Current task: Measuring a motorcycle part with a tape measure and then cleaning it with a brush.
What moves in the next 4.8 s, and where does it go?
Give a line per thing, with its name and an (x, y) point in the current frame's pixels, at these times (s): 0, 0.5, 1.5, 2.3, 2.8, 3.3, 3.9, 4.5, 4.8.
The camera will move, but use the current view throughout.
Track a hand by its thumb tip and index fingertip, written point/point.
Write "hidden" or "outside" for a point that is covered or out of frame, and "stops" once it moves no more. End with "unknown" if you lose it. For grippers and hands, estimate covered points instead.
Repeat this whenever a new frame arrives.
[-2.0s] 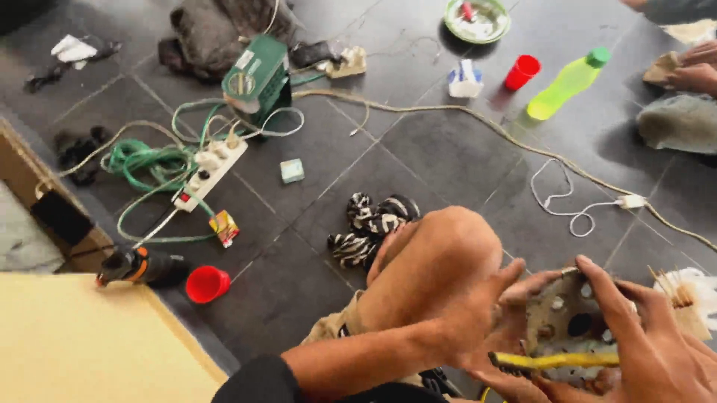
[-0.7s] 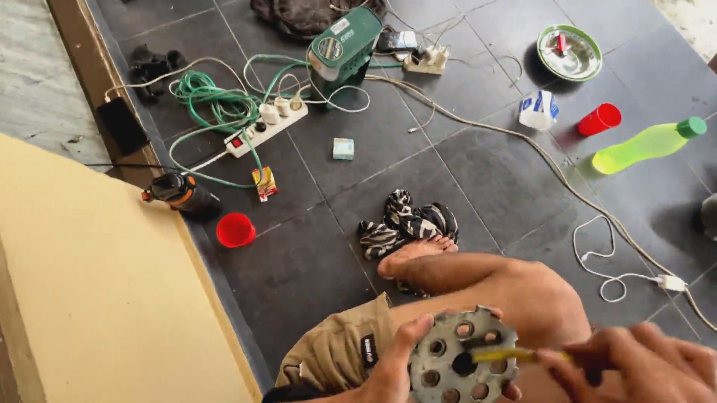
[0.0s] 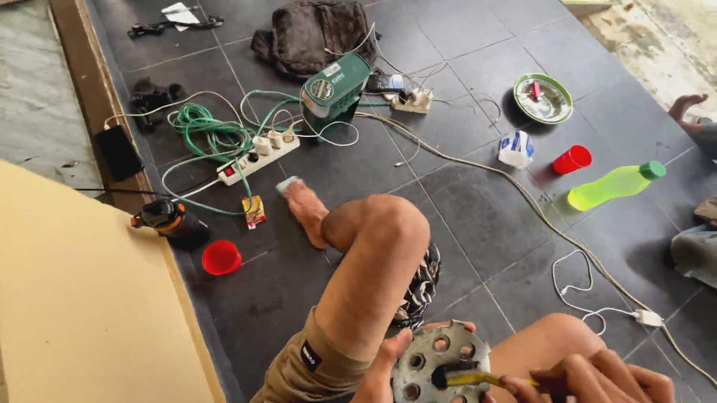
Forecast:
round metal clutch plate with holes: (441, 372) (442, 372) outside outside outside outside outside outside outside
yellow-handled brush: (484, 378) (473, 386) outside outside outside outside outside outside outside
left hand: (409, 327)/(468, 326) (409, 325)/(465, 326) (430, 361)/(502, 392) (420, 384)/outside outside outside outside (511, 383)/outside (485, 356)/outside
right hand: (506, 365)/outside (526, 359)/(559, 394) outside outside outside outside outside outside outside

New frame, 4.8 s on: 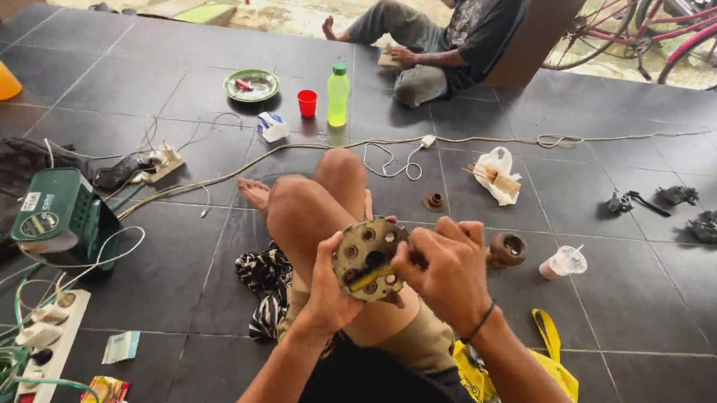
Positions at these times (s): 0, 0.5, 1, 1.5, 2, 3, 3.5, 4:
round metal clutch plate with holes: (371, 259) (375, 274) (372, 275) (370, 286) (378, 294) (388, 298) (387, 297) (411, 303)
yellow-handled brush: (376, 274) (386, 256) (389, 238) (394, 254) (378, 278) (411, 264) (391, 283) (424, 261)
left hand: (341, 233)/(396, 223) (340, 244)/(402, 235) (326, 243)/(392, 247) (326, 248)/(382, 267) (340, 244)/(399, 271) (341, 249)/(406, 278) (343, 247)/(412, 279) (363, 257)/(437, 278)
right hand: (406, 238)/(419, 256) (414, 229)/(429, 251) (412, 218)/(426, 239) (430, 223)/(444, 247) (411, 239)/(417, 251) (444, 236)/(453, 257) (426, 248)/(433, 262) (449, 237)/(467, 268)

